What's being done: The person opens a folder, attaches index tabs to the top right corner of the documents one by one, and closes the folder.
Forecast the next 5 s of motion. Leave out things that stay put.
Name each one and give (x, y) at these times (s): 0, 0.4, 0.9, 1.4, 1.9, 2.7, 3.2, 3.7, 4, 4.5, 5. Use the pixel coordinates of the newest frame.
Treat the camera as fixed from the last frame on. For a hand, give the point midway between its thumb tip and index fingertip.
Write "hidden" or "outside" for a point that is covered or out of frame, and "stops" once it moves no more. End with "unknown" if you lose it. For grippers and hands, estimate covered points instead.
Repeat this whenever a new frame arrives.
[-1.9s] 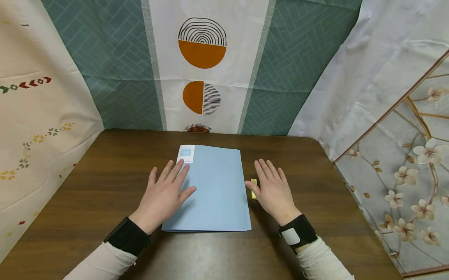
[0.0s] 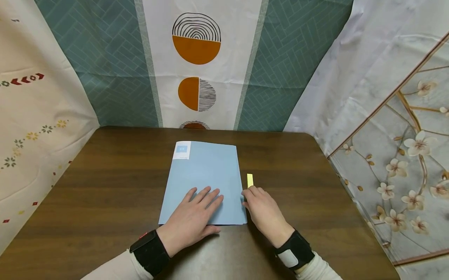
light blue folder: (205, 182) (205, 182) (205, 182) (205, 181) (206, 174) (186, 170) (176, 170) (170, 171) (168, 173) (170, 174) (167, 182)
left hand: (219, 215) (217, 216) (216, 216) (214, 213) (211, 201) (176, 184) (149, 173) (122, 167) (126, 168) (154, 177) (152, 196)
right hand: (241, 201) (241, 205) (243, 208) (242, 209) (243, 209) (242, 210) stops

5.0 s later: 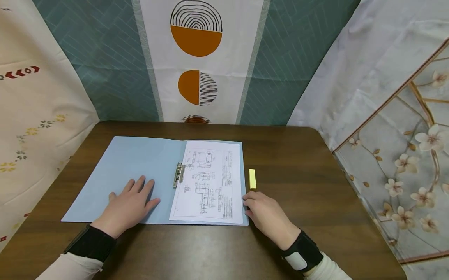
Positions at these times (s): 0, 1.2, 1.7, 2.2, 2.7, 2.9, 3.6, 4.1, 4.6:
light blue folder: (167, 179) (162, 187) stops
left hand: (153, 193) (155, 199) (192, 181) (190, 175) (182, 181) (182, 182) (183, 182) (183, 182) (180, 187)
right hand: (243, 210) (230, 203) (230, 206) (232, 205) (234, 200) (241, 189) (252, 181) (257, 183) (260, 181)

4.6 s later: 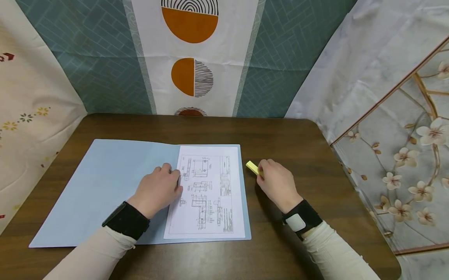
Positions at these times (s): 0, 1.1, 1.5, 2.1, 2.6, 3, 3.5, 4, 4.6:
pad of yellow index tabs: (254, 168) (226, 166) (223, 166) (222, 165) (221, 167) (221, 168) (220, 168) (216, 168) (211, 166)
left hand: (176, 183) (218, 168) (217, 171) (215, 170) (215, 171) (215, 171) (214, 173) (209, 171) (206, 171)
right hand: (258, 176) (229, 169) (225, 170) (226, 169) (228, 170) (229, 170) (228, 171) (226, 172) (236, 163)

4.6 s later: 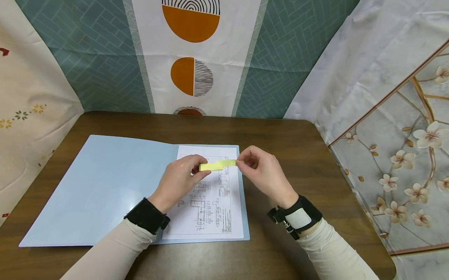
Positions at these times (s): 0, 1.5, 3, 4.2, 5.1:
pad of yellow index tabs: (211, 167) (210, 168) (230, 164) (237, 162) (238, 160)
single yellow index tab: (227, 163) (241, 148) (238, 151) stops
left hand: (206, 172) (204, 173) (223, 166) (230, 165) (231, 163)
right hand: (236, 164) (248, 148) (241, 150) stops

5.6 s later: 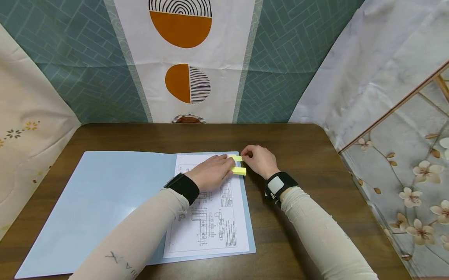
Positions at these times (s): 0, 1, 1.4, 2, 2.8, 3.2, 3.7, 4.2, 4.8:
pad of yellow index tabs: (238, 171) (241, 170) (237, 168) (241, 186) (267, 185) (269, 187) (268, 187) (271, 190) (271, 190)
left hand: (230, 174) (232, 172) (229, 169) (232, 186) (230, 215) (231, 219) (236, 224) stops
right hand: (240, 157) (242, 156) (242, 156) (240, 188) (268, 190) (269, 192) (267, 192) (256, 200) (244, 207)

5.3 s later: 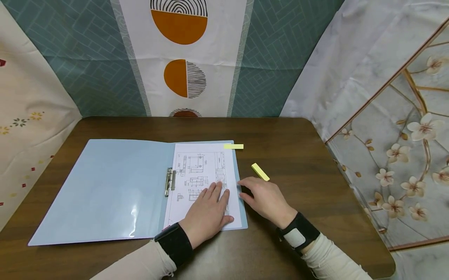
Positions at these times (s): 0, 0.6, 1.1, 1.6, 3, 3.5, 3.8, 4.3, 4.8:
single yellow index tab: (234, 146) (234, 146) (234, 146) (234, 146) (235, 146) (232, 135) (215, 127) (161, 123) (133, 141)
white technical drawing sheet: (203, 184) (203, 184) (203, 184) (204, 186) (203, 176) (203, 171) (199, 176) (166, 172) (147, 181)
left hand: (229, 207) (235, 217) (236, 224) (233, 226) (217, 193) (207, 184) (183, 180) (131, 186) (103, 197)
right hand: (237, 191) (237, 194) (238, 194) (238, 195) (237, 192) (236, 191) (233, 188) (217, 195) (209, 198)

